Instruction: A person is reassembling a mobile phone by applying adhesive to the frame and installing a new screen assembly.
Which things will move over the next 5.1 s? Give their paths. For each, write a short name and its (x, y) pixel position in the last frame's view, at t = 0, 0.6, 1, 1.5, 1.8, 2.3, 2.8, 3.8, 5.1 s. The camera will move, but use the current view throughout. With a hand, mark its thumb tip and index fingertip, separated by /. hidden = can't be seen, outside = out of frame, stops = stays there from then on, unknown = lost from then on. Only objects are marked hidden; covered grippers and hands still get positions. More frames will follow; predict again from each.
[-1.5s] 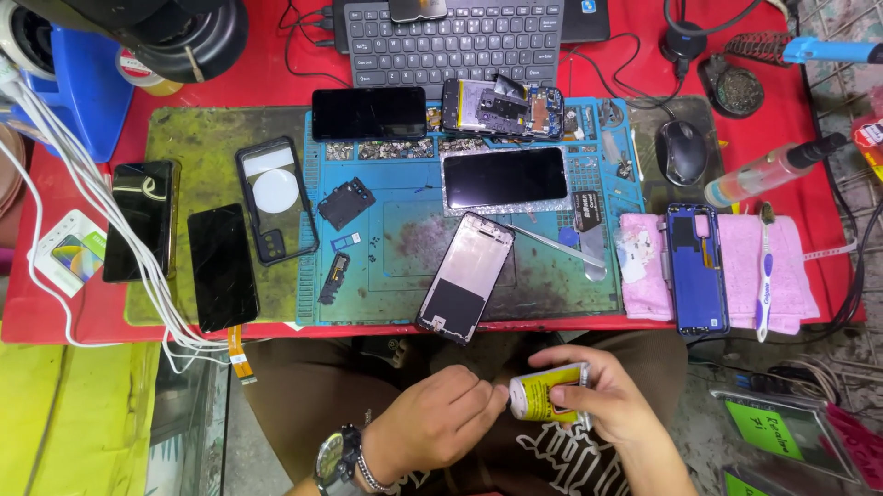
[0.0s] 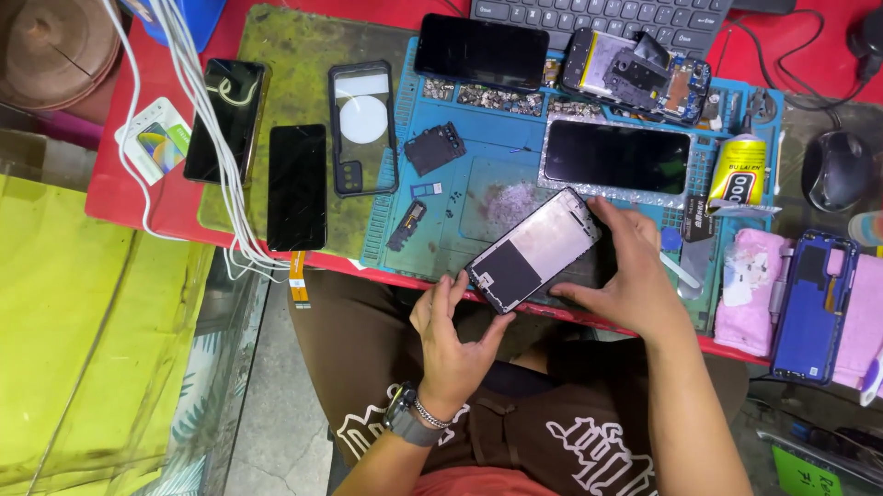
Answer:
left hand: (511, 313)/(446, 274) (508, 310)/(453, 274) (509, 309)/(459, 275) (502, 311)/(444, 282) (505, 333)/(416, 269) (485, 360)/(466, 341) (419, 310)/(413, 288) (432, 336)/(431, 297) (487, 386)/(479, 357)
right hand: (555, 292)/(597, 198) (557, 289)/(598, 200) (557, 290)/(597, 200) (555, 290)/(596, 200) (556, 291)/(597, 201) (552, 286)/(592, 204) (556, 285)/(597, 204) (556, 284)/(597, 204) (521, 383)/(515, 384)

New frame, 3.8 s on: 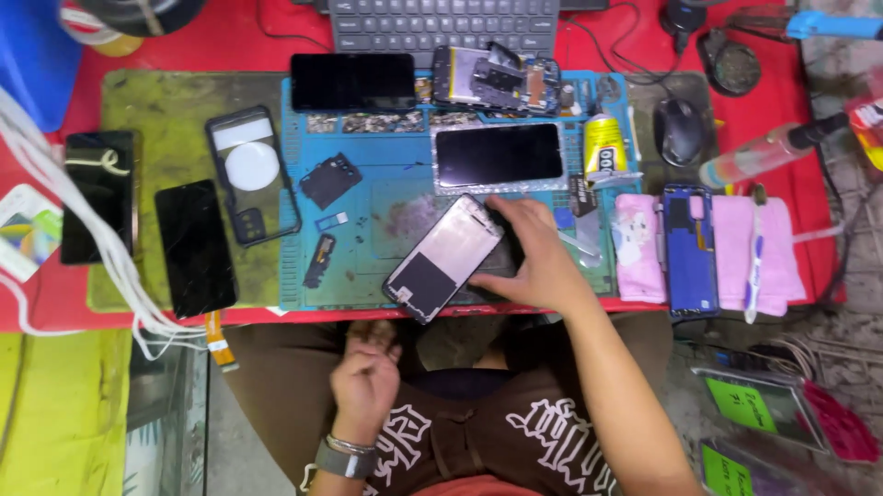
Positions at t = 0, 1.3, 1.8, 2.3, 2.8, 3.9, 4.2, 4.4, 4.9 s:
new screen assembly with orange flex cable: (498, 154) (498, 154) (498, 154) (498, 154) (498, 154) (497, 126) (594, 204) (553, 321) (510, 401)
left hand: (376, 362)/(367, 323) (444, 395)/(432, 369) (472, 398)/(458, 380) (457, 431)/(435, 419) (415, 398)/(395, 372) (427, 335)/(375, 279) (431, 344)/(376, 281) (409, 360)/(382, 311) (442, 362)/(458, 384)
right hand: (471, 282)/(489, 200) (475, 383)/(470, 386) (473, 369)/(497, 371) (477, 429)/(491, 385) (513, 430)/(546, 430) (508, 179)/(502, 107) (588, 241)/(613, 148) (603, 309)/(509, 289) (529, 348)/(473, 354)

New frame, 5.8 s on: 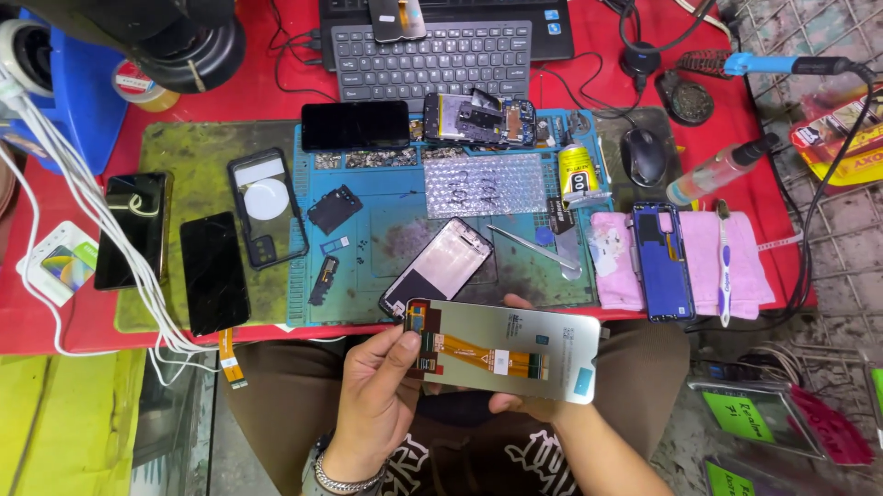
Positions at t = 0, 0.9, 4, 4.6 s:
new screen assembly with orange flex cable: (504, 350) (518, 372) (426, 405) (428, 395)
blue-handled scissors: hidden hidden (781, 287) (573, 317)
left hand: (414, 335)/(437, 326) (428, 352)/(449, 363) (405, 408)/(479, 370) (413, 386)/(475, 360)
right hand: (505, 405)/(513, 304) (516, 421)/(516, 321) (790, 274)/(822, 255) (602, 359)/(608, 361)

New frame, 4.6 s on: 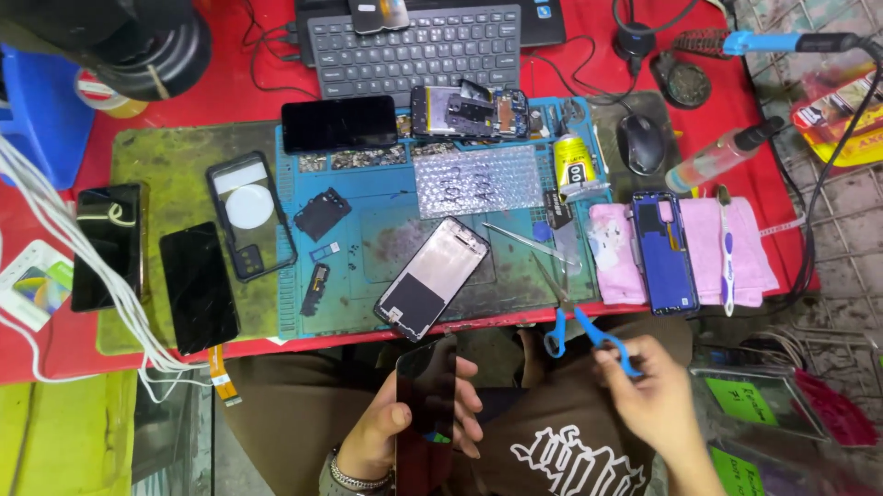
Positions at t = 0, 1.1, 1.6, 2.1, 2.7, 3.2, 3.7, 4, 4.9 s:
new screen assembly with orange flex cable: (425, 411) (418, 450) (413, 462) (415, 455) (411, 447) stops
blue-handled scissors: (571, 314) (550, 396) (510, 430) (512, 413) (504, 405) stops
left hand: (408, 407)/(473, 370) (380, 435)/(497, 381) (388, 441)/(493, 379) (402, 417)/(490, 394) (401, 394)/(491, 376) (395, 397)/(486, 374) (391, 400)/(482, 371) stops
right hand: (602, 356)/(609, 358) (585, 396)/(552, 351) (585, 468)/(539, 378) (584, 443)/(552, 361) (572, 429)/(558, 357) stops

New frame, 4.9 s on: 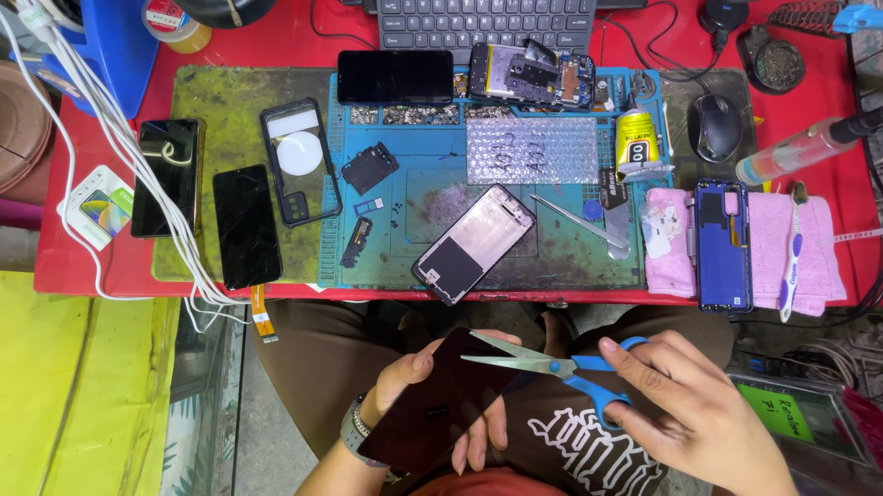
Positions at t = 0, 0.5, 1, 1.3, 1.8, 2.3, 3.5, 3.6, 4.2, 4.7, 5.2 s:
phone frame with silver and black plate: (475, 245) (475, 245) (475, 245) (475, 245) (475, 245) (475, 245) (457, 261) (460, 259) (470, 231) (488, 209) (480, 251)
new screen assembly with orange flex cable: (439, 404) (443, 401) (442, 374) (447, 375) (468, 379) (497, 374) (653, 343) (653, 346) (665, 344) (669, 344) (774, 324)
blue-handled scissors: (561, 368) (584, 345) (776, 317) (838, 267) (830, 249) stops
left hand: (426, 359)/(517, 341) (426, 358)/(514, 348) (421, 344)/(498, 326) (427, 349)/(497, 410) (441, 356)/(506, 309) (519, 408)/(491, 307) (456, 312)/(397, 243) (461, 306)/(395, 235) (513, 257)/(473, 224) (514, 240)/(483, 199) (439, 239)/(429, 201)
right hand: (607, 411)/(601, 341) (623, 389)/(625, 329) (761, 368)/(797, 318) (813, 304)/(836, 291) (717, 299)/(738, 281) (520, 442)/(519, 369) (648, 404)/(609, 333) (652, 405)/(612, 329) (666, 404)/(627, 327) (672, 401)/(632, 323) (761, 383)/(730, 298)

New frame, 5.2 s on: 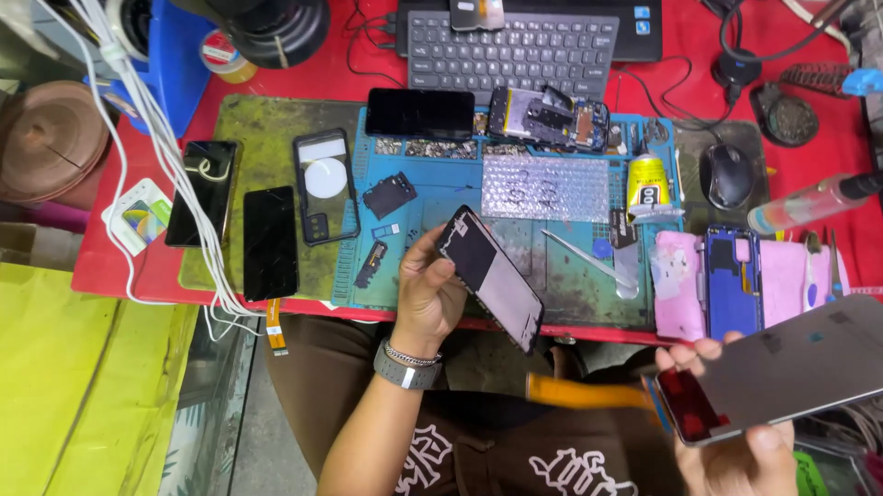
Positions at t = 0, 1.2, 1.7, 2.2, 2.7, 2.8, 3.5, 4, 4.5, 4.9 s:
phone frame with silver and black plate: (490, 278) (485, 299) (486, 312) (489, 312) (484, 308) (484, 310) (480, 312) (473, 316) (474, 273) (479, 267)
new screen assembly with orange flex cable: (775, 369) (763, 377) (767, 397) (758, 449) (715, 391) (717, 387) (701, 386) (699, 383) (776, 372) (769, 319)
left hand: (451, 264)/(444, 228) (438, 306)/(439, 252) (437, 327)/(440, 266) (444, 325)/(444, 267) (433, 323)/(435, 266) (430, 325)/(435, 265) (416, 328)/(423, 271) (410, 329)/(419, 270) (425, 273)/(421, 231) (441, 282)/(414, 219)
right hand: (760, 428)/(733, 340) (685, 433)/(722, 344) (691, 442)/(743, 348) (678, 464)/(730, 368) (652, 460)/(684, 361) (653, 460)/(688, 360) (641, 467)/(683, 375) (642, 464)/(677, 381) (714, 406)/(781, 331) (709, 352)/(751, 290)

